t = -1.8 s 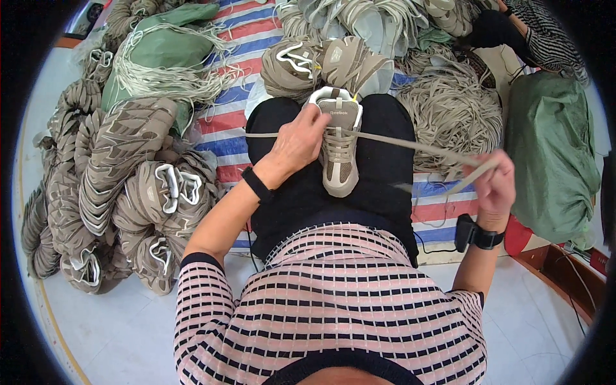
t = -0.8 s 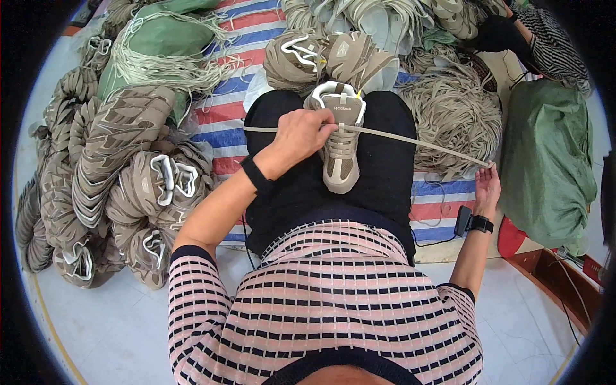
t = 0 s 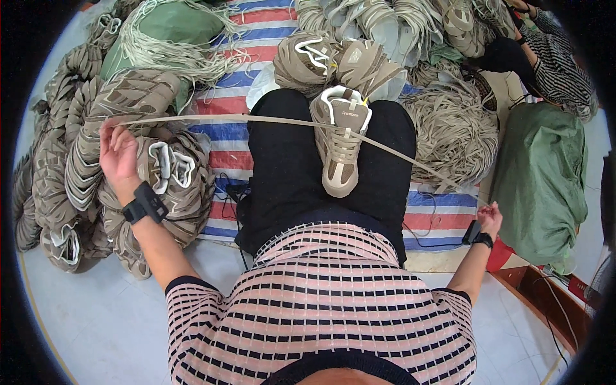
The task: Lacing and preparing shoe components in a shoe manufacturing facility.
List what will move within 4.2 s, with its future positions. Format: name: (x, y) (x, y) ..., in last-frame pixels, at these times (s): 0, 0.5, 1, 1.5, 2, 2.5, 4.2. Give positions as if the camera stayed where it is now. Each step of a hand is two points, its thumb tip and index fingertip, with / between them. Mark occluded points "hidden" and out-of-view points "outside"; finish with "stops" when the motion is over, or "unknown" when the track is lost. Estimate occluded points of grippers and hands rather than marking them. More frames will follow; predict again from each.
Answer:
left hand: (101, 130)/(102, 130) (169, 118)/(164, 107) (321, 130)/(319, 130) (326, 122)/(321, 122) (320, 147)/(318, 132) (313, 121)/(304, 134) (341, 120)/(338, 115)
right hand: (495, 202)/(494, 204) (492, 176)/(493, 180) (347, 115)/(343, 113) (341, 124)/(336, 118) (335, 129)/(334, 126) (468, 100)/(461, 96) (364, 140)/(363, 142)

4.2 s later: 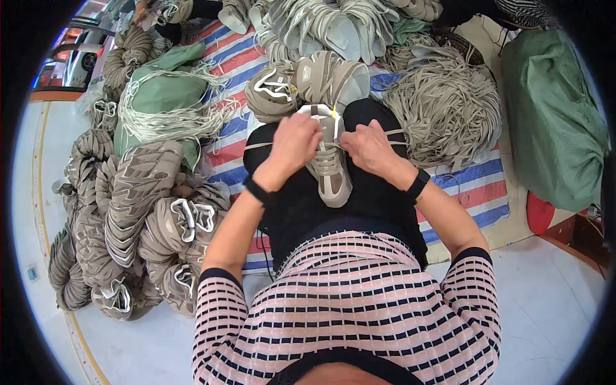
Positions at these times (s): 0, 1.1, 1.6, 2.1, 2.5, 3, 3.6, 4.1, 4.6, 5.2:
flat beige shoelace: (328, 154) (324, 151) (327, 150) (315, 147) (320, 150) (334, 152) (327, 154) (329, 154) (330, 155) (325, 150)
left hand: (319, 135)/(315, 132) (169, 96)/(162, 96) (115, 120)/(121, 117) (120, 150)/(118, 154) (202, 167)/(207, 163) (272, 151)/(275, 157) (298, 145)/(297, 144) (310, 145)/(306, 143) (309, 144)/(302, 147) (299, 150)/(293, 146)
right hand: (351, 145)/(350, 147) (348, 140)/(336, 131) (343, 129)/(337, 125) (306, 161)/(304, 156) (488, 128)/(480, 125) (482, 127)/(478, 122) (335, 112)/(331, 110) (323, 134)/(314, 131) (316, 140)/(312, 135) (436, 53)/(431, 52)

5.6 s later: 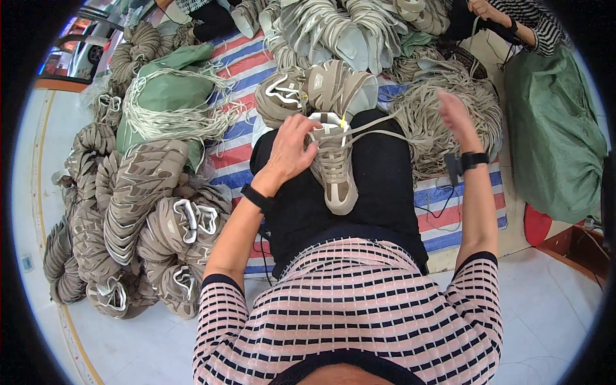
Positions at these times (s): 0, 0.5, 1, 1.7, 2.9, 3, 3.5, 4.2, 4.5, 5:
flat beige shoelace: (333, 158) (333, 158) (330, 160) (335, 162) (332, 158) (330, 158) (327, 167) (319, 165) (332, 154) (340, 154)
left hand: (316, 145)/(317, 133) (301, 118)/(297, 118) (299, 135)/(294, 134) (336, 147)/(337, 139) (205, 92)/(210, 91) (201, 92)/(207, 89) (187, 94)/(193, 93) (190, 115)/(195, 115) (226, 153)/(227, 146) (304, 142)/(303, 143)
right hand: (438, 95)/(436, 96) (359, 128)/(355, 124) (354, 149)/(361, 153) (353, 142)/(354, 130) (332, 142)/(335, 145) (331, 139)/(335, 141) (322, 153)/(329, 146) (319, 176)/(322, 173) (462, 111)/(454, 105) (465, 120)/(460, 116)

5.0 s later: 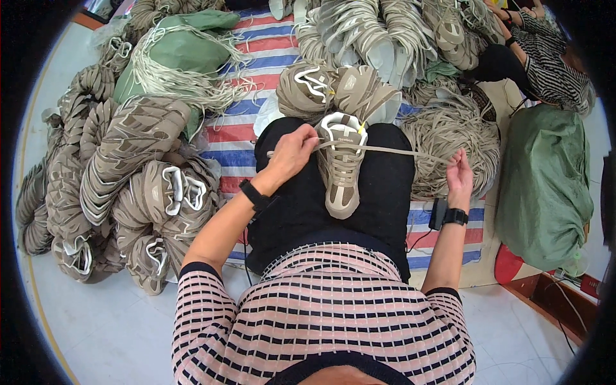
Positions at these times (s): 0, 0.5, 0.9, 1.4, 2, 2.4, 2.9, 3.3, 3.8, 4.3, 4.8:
left hand: (314, 138)/(313, 138) (318, 138)/(312, 137) (321, 151)/(317, 149) (328, 140)/(323, 141) (313, 161)/(310, 144) (317, 138)/(309, 134) (341, 134)/(339, 126) (346, 141)/(347, 137) (346, 142)/(346, 139) (226, 92)/(222, 91) (289, 141)/(289, 115)
right hand: (466, 154)/(462, 149) (336, 128)/(331, 125) (338, 146)/(330, 133) (338, 142)/(330, 135) (328, 140)/(326, 138) (412, 110)/(413, 109) (375, 132)/(372, 131) (366, 152)/(366, 157) (356, 144)/(356, 148) (363, 147)/(363, 149) (371, 157)/(365, 139)

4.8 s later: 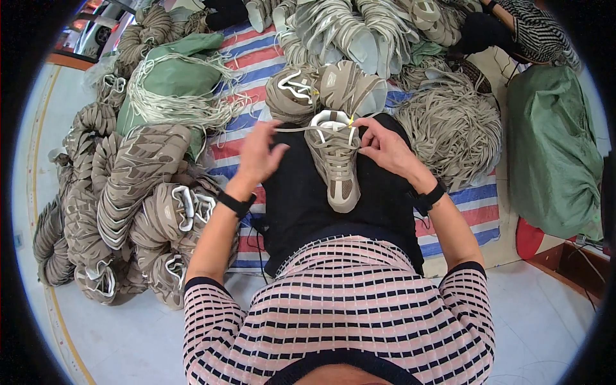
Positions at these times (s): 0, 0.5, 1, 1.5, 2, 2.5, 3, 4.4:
taupe sneaker upper with white lining: (336, 162) (338, 163) (338, 163) (337, 162) (335, 165) (335, 161) (337, 162) (324, 173)
flat beige shoelace: (337, 154) (337, 156) (337, 155) (336, 154) (337, 157) (334, 153) (335, 153) (322, 160)
left hand: (285, 148)/(280, 123) (320, 153)/(322, 144) (316, 148)/(313, 138) (302, 136)/(307, 123) (268, 77)/(274, 92) (255, 73)/(267, 66) (268, 63)/(270, 53) (348, 93)/(335, 73)
right hand: (365, 150)/(356, 134) (352, 148)/(352, 142) (351, 136)/(353, 137) (359, 131)/(355, 130) (327, 132)/(344, 131) (319, 115)/(318, 117) (340, 59)/(336, 56) (347, 200)/(329, 192)

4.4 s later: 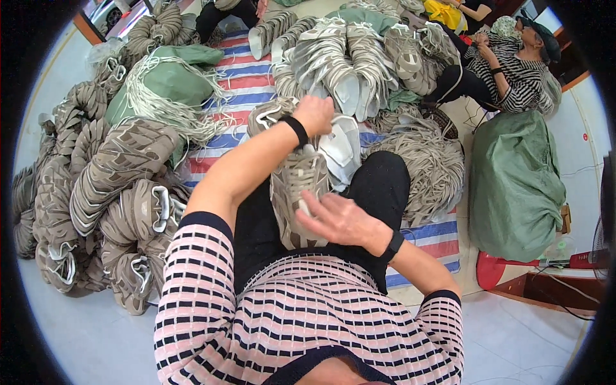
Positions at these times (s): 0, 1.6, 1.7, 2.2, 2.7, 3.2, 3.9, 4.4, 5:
nested stack of taupe shoe uppers: (303, 120) (308, 125) (307, 124) (319, 123) (323, 129) (311, 142) (308, 125) (311, 114) (298, 112)
taupe sneaker upper with white lining: hidden (344, 183) (340, 185) (311, 186) (305, 196) (296, 215) (306, 198) (287, 172) (317, 150)
left hand: (331, 127)/(322, 107) (316, 163)/(322, 157) (312, 165)/(316, 159) (302, 151)/(305, 148) (263, 178)/(274, 168) (341, 134)/(334, 123) (310, 159)/(293, 130) (282, 141)/(276, 119) (252, 146)/(256, 152)
right hand: (320, 219)/(306, 208) (357, 155)/(335, 128) (344, 153)/(332, 130) (375, 116)/(368, 110) (371, 133)/(371, 119) (347, 172)/(335, 146) (350, 115)/(350, 114) (330, 121)/(337, 109) (328, 123)/(322, 117)

